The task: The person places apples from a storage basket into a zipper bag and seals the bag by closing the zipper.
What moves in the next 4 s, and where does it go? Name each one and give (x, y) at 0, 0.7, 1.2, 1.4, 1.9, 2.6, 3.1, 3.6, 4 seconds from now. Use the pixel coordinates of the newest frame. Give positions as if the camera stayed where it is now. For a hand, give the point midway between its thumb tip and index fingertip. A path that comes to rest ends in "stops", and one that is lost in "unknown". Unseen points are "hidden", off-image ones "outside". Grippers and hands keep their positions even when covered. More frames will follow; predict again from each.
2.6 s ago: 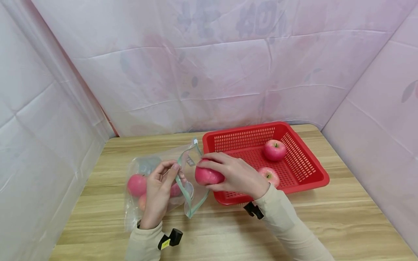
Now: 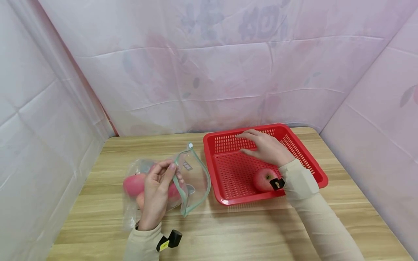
red apple: hidden hidden (271, 149) (271, 149) (271, 150) (268, 152) (262, 155) (258, 154) (255, 150)
right hand: (246, 145) (260, 142) (267, 145) (269, 146) (273, 151) (273, 153) (265, 155) (261, 155) (257, 151)

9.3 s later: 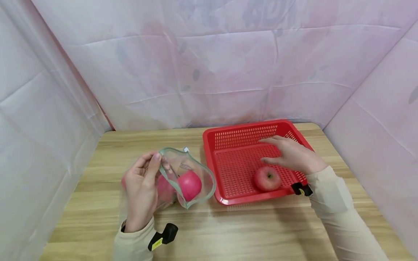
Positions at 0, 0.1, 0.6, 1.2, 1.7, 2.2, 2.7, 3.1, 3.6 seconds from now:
red apple: (189, 185) (189, 184) (188, 182) (189, 191) (188, 193) (189, 194) stops
pale red apple: (267, 178) (267, 178) (267, 178) (266, 179) (265, 178) (260, 177) (256, 174) (252, 168) (250, 164)
clear zipper bag: (168, 181) (169, 181) (174, 178) (176, 185) (177, 187) (179, 187) stops
left hand: (167, 156) (165, 154) (155, 150) (154, 155) (156, 158) (161, 157) (163, 158) stops
right hand: (268, 153) (266, 158) (268, 174) (270, 179) (269, 181) (264, 178) (263, 173) (258, 170) (256, 166)

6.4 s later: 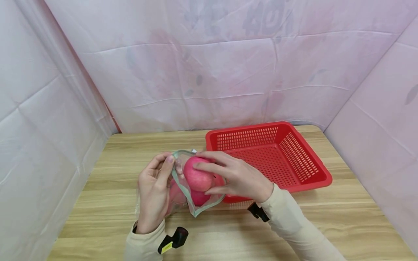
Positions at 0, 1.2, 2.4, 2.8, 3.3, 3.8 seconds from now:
red apple: (200, 194) (199, 194) (196, 203) (196, 204) (193, 205) (207, 202)
pale red apple: (199, 173) (194, 170) (180, 175) (181, 176) (185, 177) hidden
clear zipper bag: (184, 186) (183, 184) (186, 190) (187, 192) (187, 193) (199, 189)
left hand: (179, 157) (180, 158) (180, 156) (178, 156) (187, 168) (201, 192)
right hand: (206, 183) (205, 173) (210, 170) (213, 175) (227, 166) (241, 158)

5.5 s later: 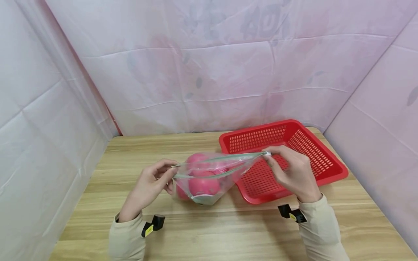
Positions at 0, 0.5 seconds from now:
left hand: (184, 171) (173, 167)

